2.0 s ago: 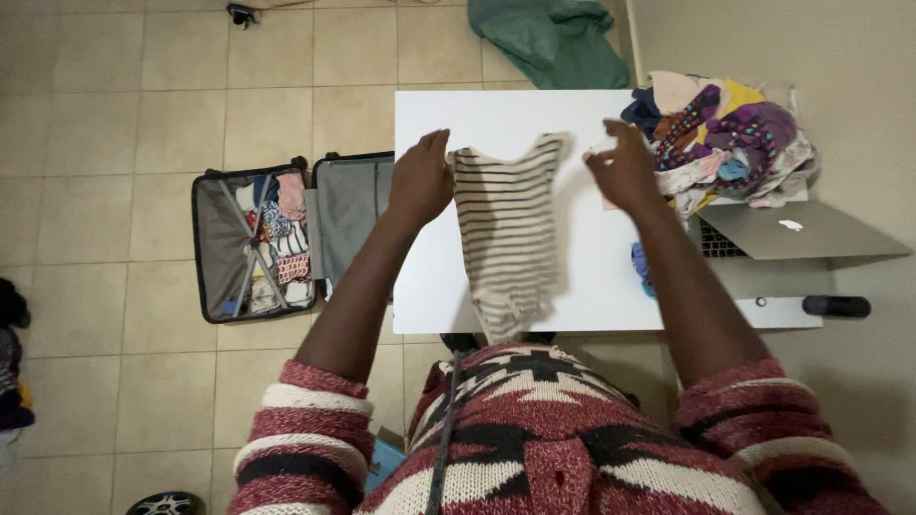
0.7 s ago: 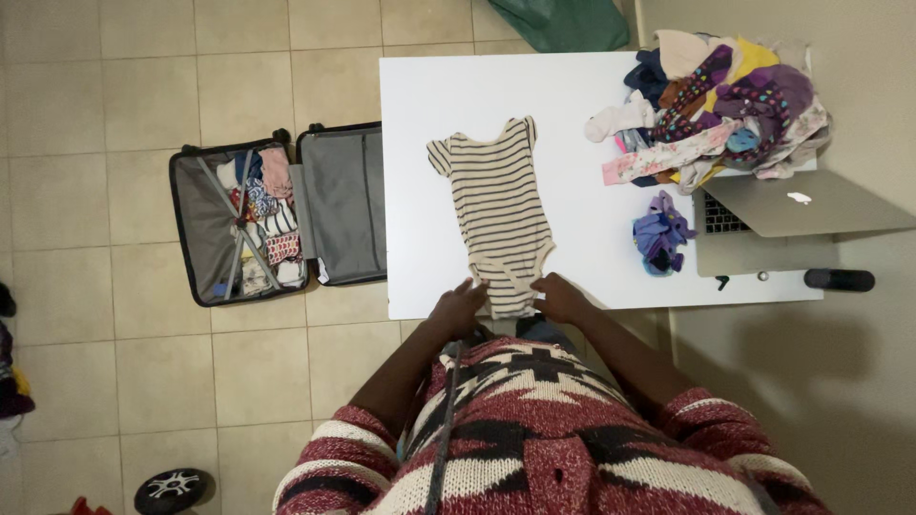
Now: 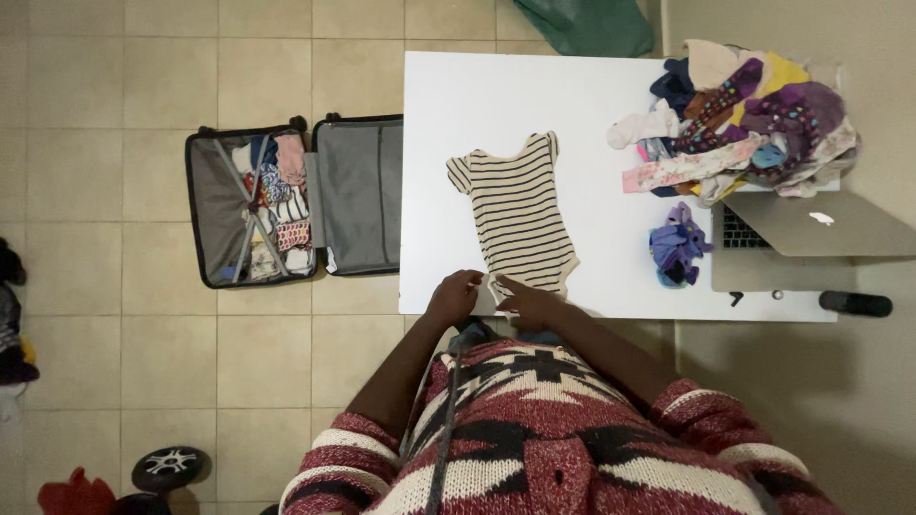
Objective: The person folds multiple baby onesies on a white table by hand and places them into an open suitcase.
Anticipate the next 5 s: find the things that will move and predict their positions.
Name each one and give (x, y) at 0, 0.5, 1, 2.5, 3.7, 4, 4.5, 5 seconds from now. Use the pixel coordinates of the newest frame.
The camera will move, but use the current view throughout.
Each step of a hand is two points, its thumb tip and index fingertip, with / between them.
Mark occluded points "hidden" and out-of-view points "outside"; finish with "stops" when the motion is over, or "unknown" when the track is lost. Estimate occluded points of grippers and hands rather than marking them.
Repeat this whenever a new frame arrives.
cream onesie with black stripes: (520, 217) (518, 254) (526, 257) (523, 264) (518, 198) (518, 198) (513, 207) (512, 211)
left hand: (472, 289)/(479, 277) (459, 263)/(444, 231) (461, 253)/(454, 252) (464, 276)/(458, 273) (472, 194)/(459, 168) (490, 275)/(486, 244) (517, 306)/(507, 321) (525, 315)/(519, 326)
right hand: (513, 323)/(498, 306) (532, 336)/(538, 335) (538, 322)/(535, 312) (532, 204)/(533, 197) (566, 176)/(573, 176) (549, 265)/(567, 274) (539, 279)/(543, 294) (540, 321)/(558, 335)

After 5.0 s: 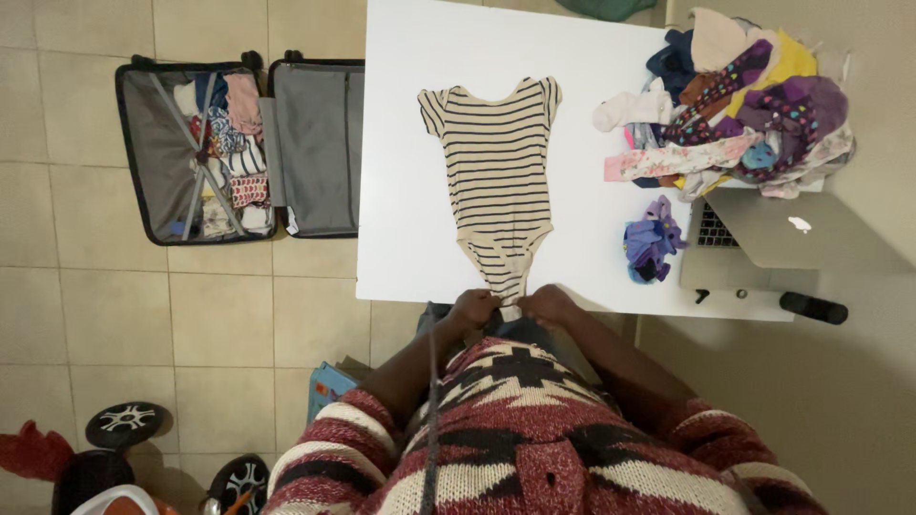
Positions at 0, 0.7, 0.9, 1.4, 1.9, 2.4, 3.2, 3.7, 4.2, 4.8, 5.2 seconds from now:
cream onesie with black stripes: (495, 186) (496, 188) (497, 189) (495, 187) (502, 187) (496, 189) (484, 218) (483, 220) (496, 222) stops
left hand: (503, 297)/(496, 307) (474, 289)/(501, 263) (480, 302)/(503, 264) (478, 251)/(478, 230) (458, 263)/(460, 242) (465, 272)/(483, 249) (428, 230)/(424, 216) (431, 199)/(419, 198) (465, 250)/(480, 232) (469, 280)/(485, 260) (466, 282)/(477, 266)
right hand: (518, 303)/(535, 316) (526, 309)/(530, 320) (530, 307)/(532, 316) (525, 218)/(527, 237) (519, 223)/(522, 240) (530, 254)/(535, 230) (519, 308)/(500, 283) (520, 312)/(498, 287) (522, 300)/(504, 281) (541, 205)/(542, 204) (546, 165)/(556, 176)

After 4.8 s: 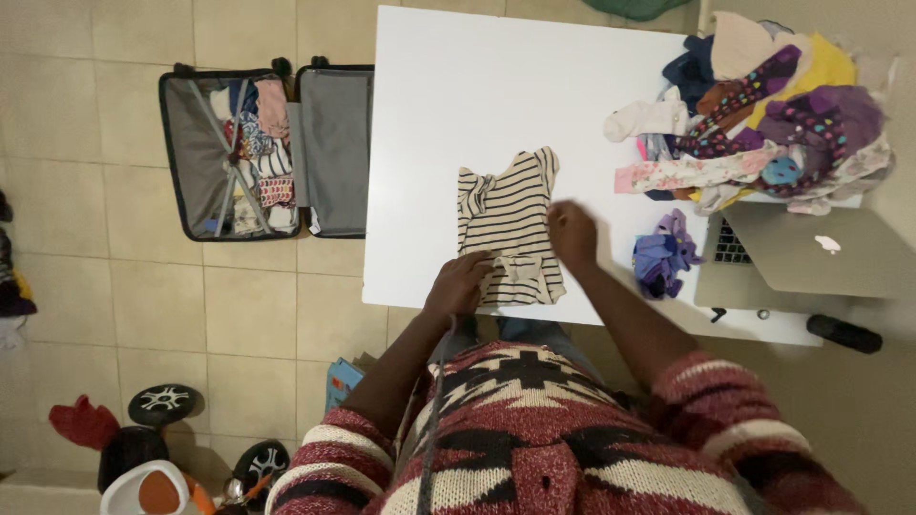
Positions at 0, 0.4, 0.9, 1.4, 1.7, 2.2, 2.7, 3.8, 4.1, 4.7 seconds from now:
cream onesie with black stripes: (507, 232) (510, 230) (510, 239) (512, 237) (516, 241) (518, 255) (526, 224) (511, 239) (508, 235) (457, 235)
left hand: (474, 288)/(490, 268) (470, 291)/(481, 275) (465, 312)/(480, 290) (466, 308)/(487, 292) (477, 300)/(490, 289) (487, 284)/(488, 274) (491, 263)/(517, 236) (483, 235)/(490, 219) (483, 250)/(482, 223) (457, 227)/(453, 223)
right hand: (549, 213)/(552, 211) (557, 170)/(568, 181) (530, 215)/(532, 189) (539, 318)/(536, 281) (547, 323)/(541, 303) (554, 283)/(553, 277) (532, 274)/(531, 232) (580, 202)/(533, 203) (527, 245)/(529, 221) (479, 284)/(463, 266)

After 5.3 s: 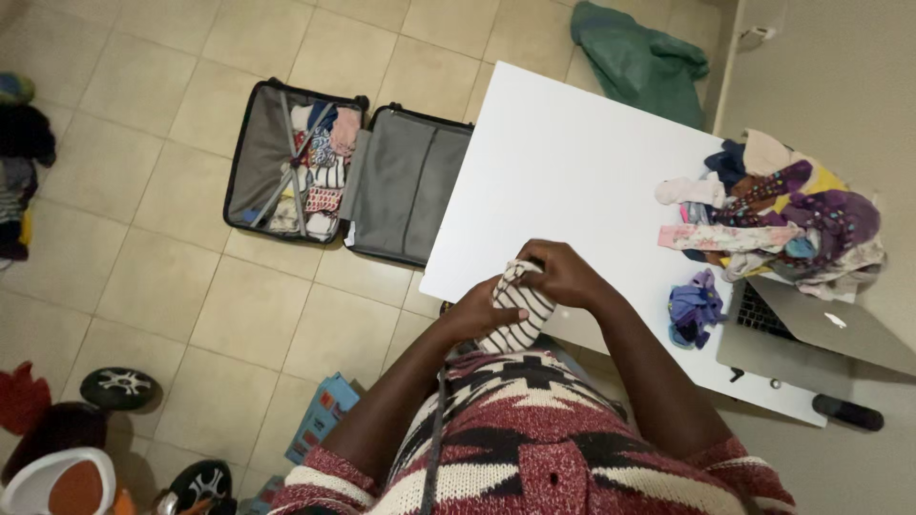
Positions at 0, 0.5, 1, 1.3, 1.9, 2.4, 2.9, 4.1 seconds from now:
cream onesie with black stripes: (518, 308) (512, 300) (434, 288) (361, 295) (178, 311) (134, 344) (63, 307) outside
left hand: (527, 315)/(523, 289) (507, 327)/(507, 305) (436, 313)/(432, 300) (376, 318)/(368, 299) (190, 347)/(178, 319) (103, 361)/(117, 348) outside/(21, 328) outside
right hand: (514, 279)/(517, 270) (521, 255)/(520, 264) (502, 254)/(502, 258) (417, 305)/(422, 283) (205, 306)/(204, 298) (125, 313)/(148, 315) (79, 254)/(99, 268) outside

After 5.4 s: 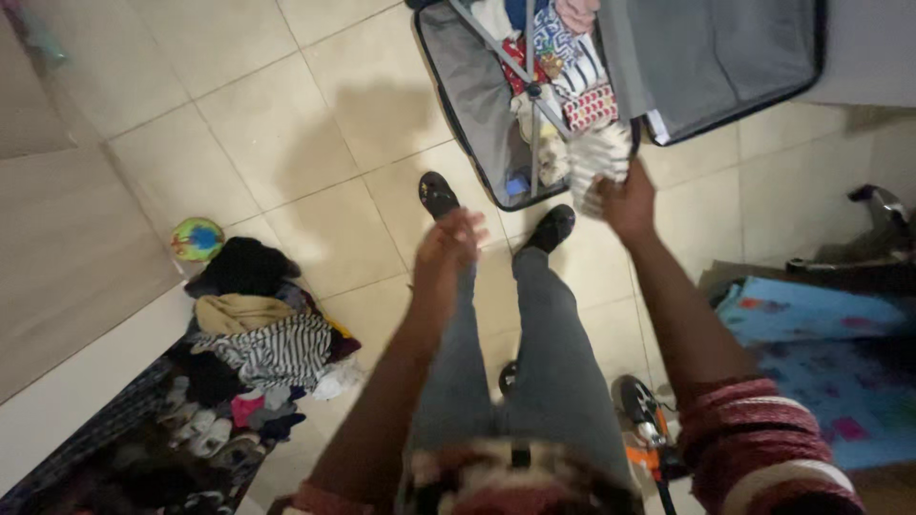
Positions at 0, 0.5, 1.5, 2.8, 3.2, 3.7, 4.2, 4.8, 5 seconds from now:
cream onesie with black stripes: (598, 164) (480, 177) (470, 177) (445, 169) (445, 169) hidden hidden hidden hidden
left hand: (462, 232)/(467, 212) (413, 245)/(424, 241) (414, 255)/(428, 252) (387, 250)/(403, 247) (371, 285)/(392, 271) (438, 415)/(470, 397) outside outside outside
right hand: (603, 180)/(613, 157) (482, 200)/(484, 173) (475, 190)/(471, 181) (425, 190)/(454, 175) (419, 269)/(455, 255) (493, 459)/(543, 456) outside outside outside

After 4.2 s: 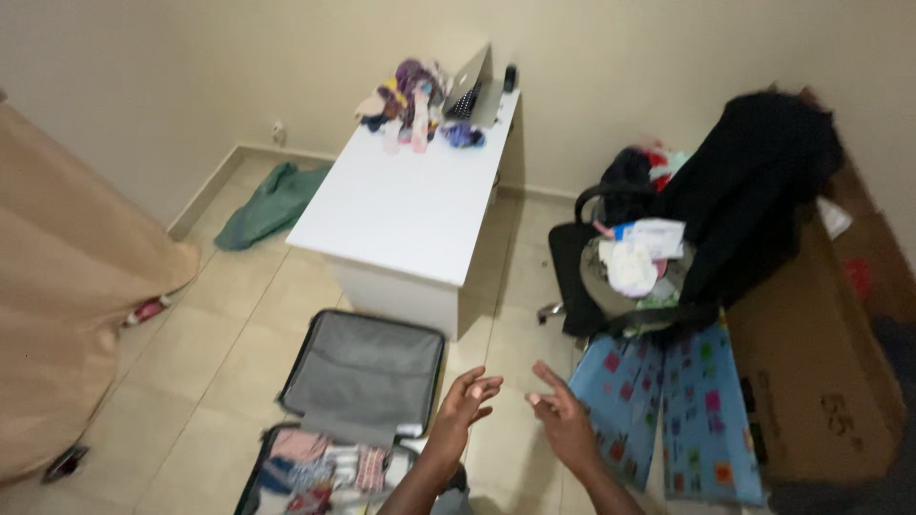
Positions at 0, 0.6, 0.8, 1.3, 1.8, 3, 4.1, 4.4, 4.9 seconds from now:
pale pink onesie: hidden (432, 59) (432, 59) (432, 59) (432, 59) (432, 59) (439, 46) outside (430, 0)
left hand: (476, 386)/(483, 371) (531, 205)/(528, 200) (515, 179)/(514, 177) (494, 144)/(493, 146) (526, 67)/(522, 73) (479, 22)/(470, 35) unknown
right hand: (530, 397)/(539, 364) (568, 234)/(563, 228) (552, 204)/(548, 201) (547, 152)/(542, 156) (577, 53)/(570, 64) (487, 18)/(479, 27) outside outside outside

